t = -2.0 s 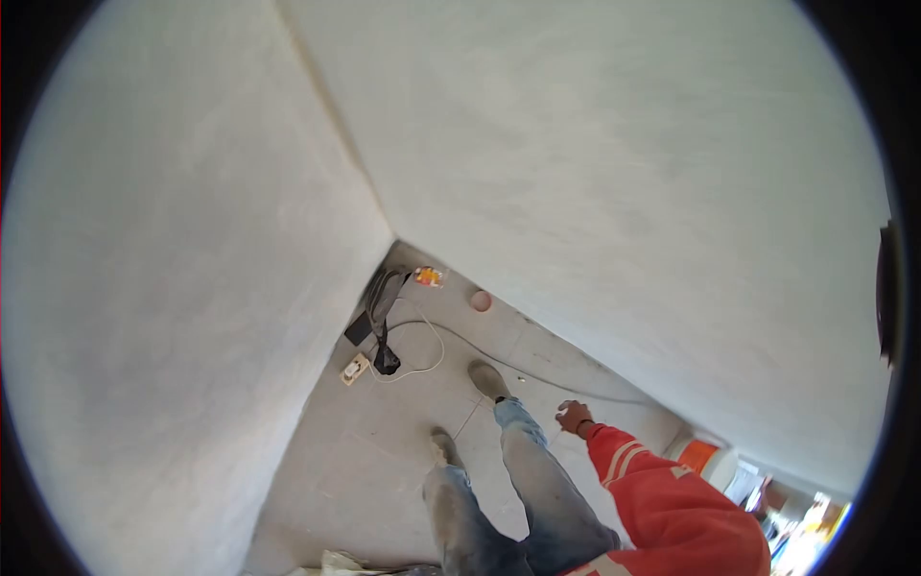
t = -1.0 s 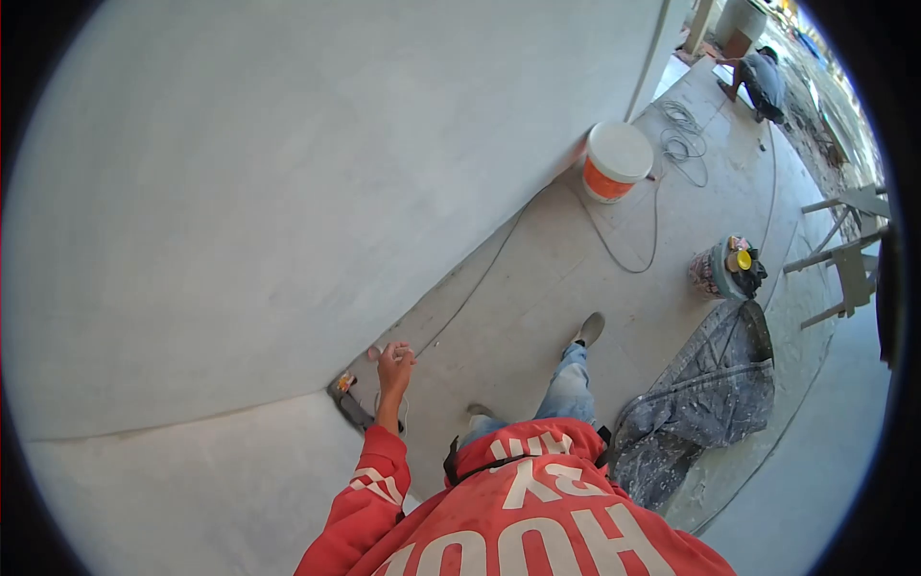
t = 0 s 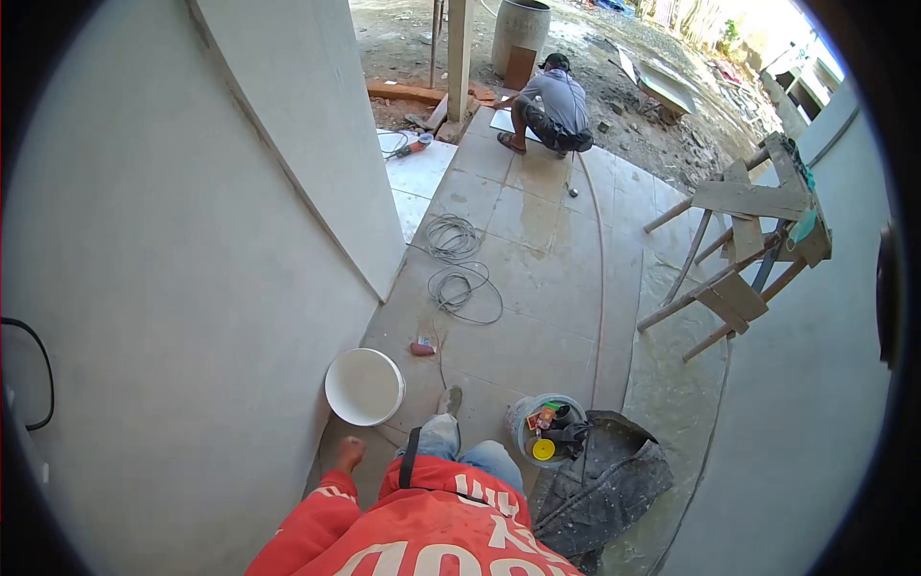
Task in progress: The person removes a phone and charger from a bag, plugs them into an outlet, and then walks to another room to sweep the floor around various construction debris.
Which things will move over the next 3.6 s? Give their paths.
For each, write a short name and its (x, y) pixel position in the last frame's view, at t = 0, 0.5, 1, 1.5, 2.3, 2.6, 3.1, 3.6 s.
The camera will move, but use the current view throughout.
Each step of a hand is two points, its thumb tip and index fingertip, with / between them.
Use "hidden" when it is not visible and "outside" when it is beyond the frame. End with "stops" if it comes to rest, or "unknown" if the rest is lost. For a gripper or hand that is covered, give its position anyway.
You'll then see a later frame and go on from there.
left hand: (365, 450)/(364, 449) (490, 158)/(486, 157) (476, 282)/(472, 290) (375, 50)/(370, 51) (342, 111)/(347, 115) (209, 83)/(206, 89) (115, 79)/(116, 78) (64, 177)/(64, 177)
right hand: (521, 516)/(520, 513) (582, 342)/(580, 342) (562, 86)/(560, 87) (465, 35)/(465, 36) (294, 60)/(293, 62) (269, 81)/(269, 83) (190, 116)/(193, 116) (103, 207)/(102, 210)

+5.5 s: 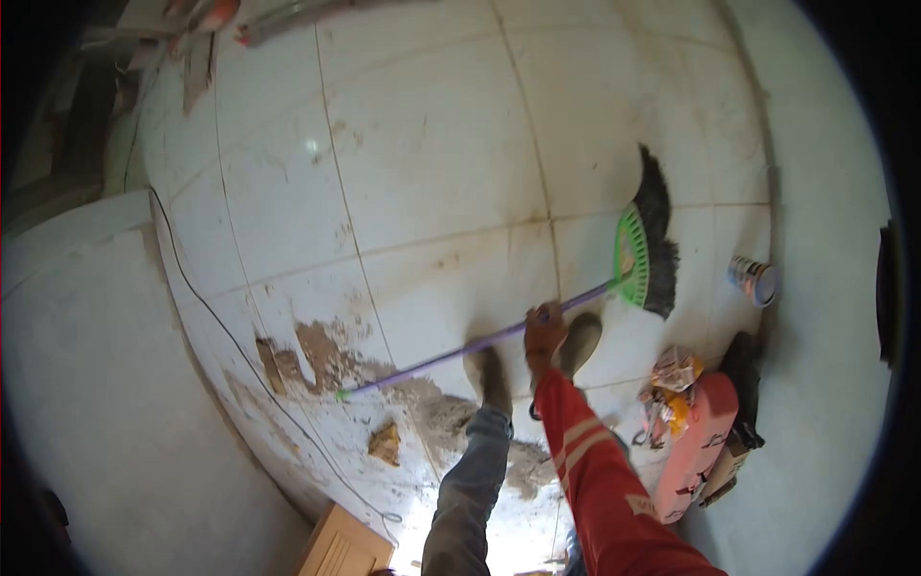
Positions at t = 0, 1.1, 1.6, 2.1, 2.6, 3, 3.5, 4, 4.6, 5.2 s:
broom with purple handle and green head: hidden outside outside (732, 9) outside hidden outside outside hidden outside

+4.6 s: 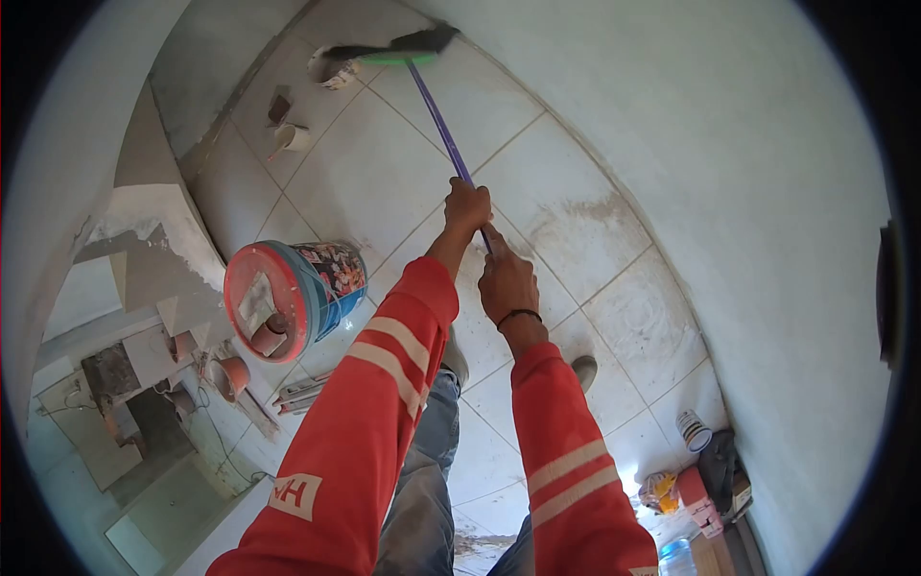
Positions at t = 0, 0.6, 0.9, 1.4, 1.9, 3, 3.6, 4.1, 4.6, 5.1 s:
broom with purple handle and green head: (446, 137) (582, 270) (380, 34) (394, 52) (389, 36) (352, 55) (392, 70) (417, 66) (329, 44) (412, 74)
small open plaster pail: (331, 69) (331, 69) (331, 69) (331, 69) (331, 69) (320, 116) (302, 121) (321, 127) (328, 128) (321, 137)
left hand: (489, 194)/(474, 195) (654, 448)/(642, 438) (459, 255)/(450, 244) (365, 282)/(364, 278) (355, 125)/(342, 137) (303, 134)/(296, 133) (289, 142)/(283, 144) (301, 142)/(298, 145) (304, 142)/(301, 144) (300, 148)/(297, 152)
right hand: (499, 281)/(498, 240) (631, 492)/(635, 472) (494, 219)/(490, 173) (469, 136)/(459, 107) (495, 118)/(488, 95) (434, 97)/(421, 77) (463, 131)/(455, 111) (474, 127)/(473, 111) (402, 81)/(388, 64) (506, 120)/(494, 106)

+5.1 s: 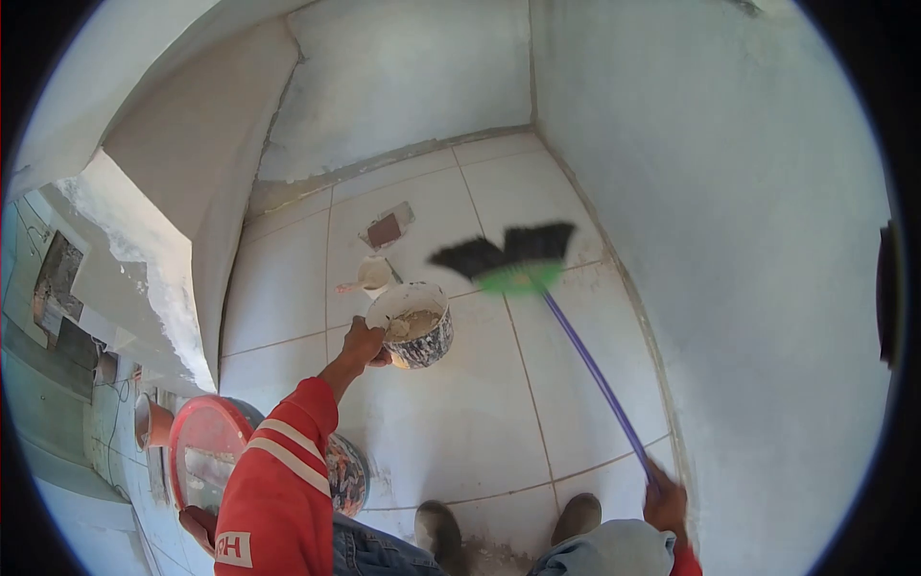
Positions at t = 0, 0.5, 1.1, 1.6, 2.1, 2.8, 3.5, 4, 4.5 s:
broom with purple handle and green head: (580, 346) (551, 271) (457, 225) (567, 225) (562, 282) (602, 370) (562, 263) (569, 336) (577, 367)
small open plaster pail: (410, 324) (428, 326) (427, 331) (410, 336) (437, 327) (426, 347) (413, 345) (431, 337) (429, 359)
left hand: (380, 331)/(371, 327) (395, 332)/(388, 323) (394, 345)/(386, 338) (379, 350)/(370, 341) (406, 334)/(395, 324) (392, 358)/(382, 346) (381, 361)/(372, 346) (399, 348)/(389, 338) (396, 373)/(389, 351)
right hand: (652, 483)/(650, 458) (610, 444)/(609, 406) (500, 264)/(499, 251) (593, 289)/(592, 266) (602, 437)/(605, 406) (620, 518)/(626, 492) (587, 335)/(588, 308) (608, 500)/(612, 473) (625, 512)/(631, 484)

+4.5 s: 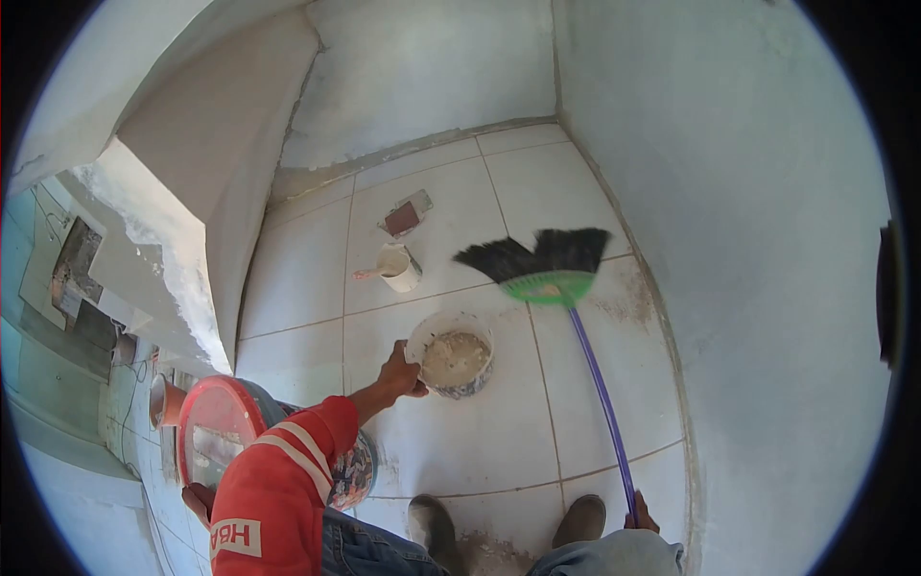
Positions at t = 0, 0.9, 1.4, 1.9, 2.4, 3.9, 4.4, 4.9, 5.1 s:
broom with purple handle and green head: (594, 367) (616, 372) stops
small open plaster pail: (450, 354) (480, 371) (480, 371) (480, 371) (480, 371) (480, 371) (480, 371) (480, 371) (467, 367)
sandpaper and plastic scraper stack: (404, 216) (404, 216) (404, 216) (404, 216) (409, 215) (469, 227) (468, 244) (477, 350) (468, 357)
left hand: (416, 368)/(410, 345) (382, 296)/(374, 281) (422, 269)/(416, 267) (395, 218)/(381, 207) (410, 227)/(388, 205) (466, 239)/(458, 221) (462, 254)/(448, 240) (455, 333)/(458, 309) (417, 287)/(417, 249)
right hand: (631, 518)/(640, 492) (586, 418)/(586, 400) (520, 363)/(534, 354) (503, 243)/(507, 243) (494, 248)/(506, 239) (492, 248)/(506, 238) (514, 266)/(519, 263) (529, 355)/(525, 360) (505, 360)/(505, 361)

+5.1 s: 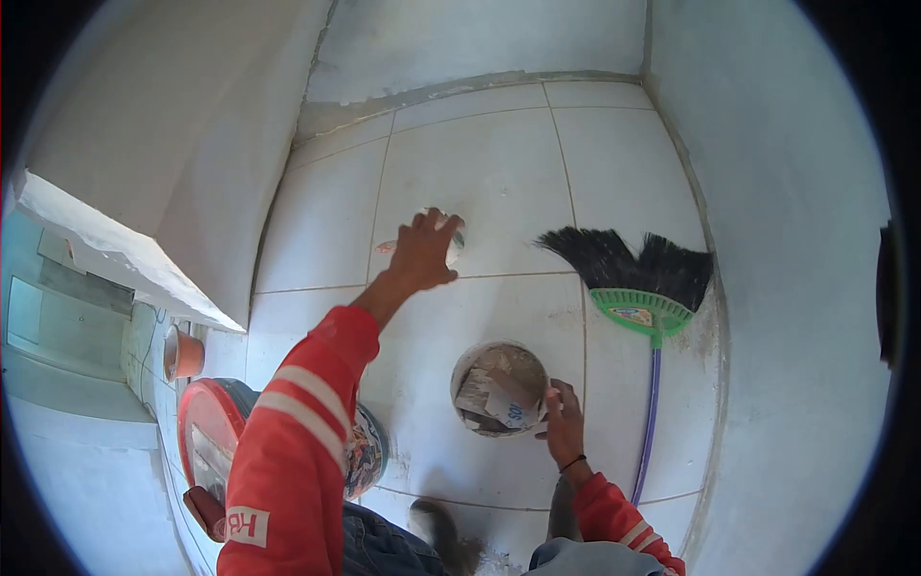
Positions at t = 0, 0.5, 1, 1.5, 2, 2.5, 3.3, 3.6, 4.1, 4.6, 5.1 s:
broom with purple handle and green head: (653, 396) (653, 396) (658, 385) (430, 213) (531, 289) (493, 241) (567, 226) (504, 192) (622, 228) (633, 255) (416, 206)
small open plaster pail: (501, 389) (389, 382) stops
sandpaper and plastic scraper stack: (505, 393) (439, 394) (382, 393) stops
small paint can with brush: (443, 240) (428, 228) (402, 256) (326, 303) (321, 310) stops
left hand: (454, 278)/(459, 228) (435, 256)/(456, 219) (414, 275)/(427, 235) (341, 317)/(343, 281) (420, 287)/(420, 251) (479, 217)/(478, 209) (582, 189)/(564, 211) (513, 161)/(500, 176) (641, 192)/(625, 220) (641, 225)/(628, 251) (420, 172)/(409, 183)
right hand: (548, 390)/(547, 384) (569, 433)/(572, 428) (639, 515)/(633, 515) (483, 275)/(471, 240) (607, 385)/(591, 347) (659, 439)/(641, 376) unknown

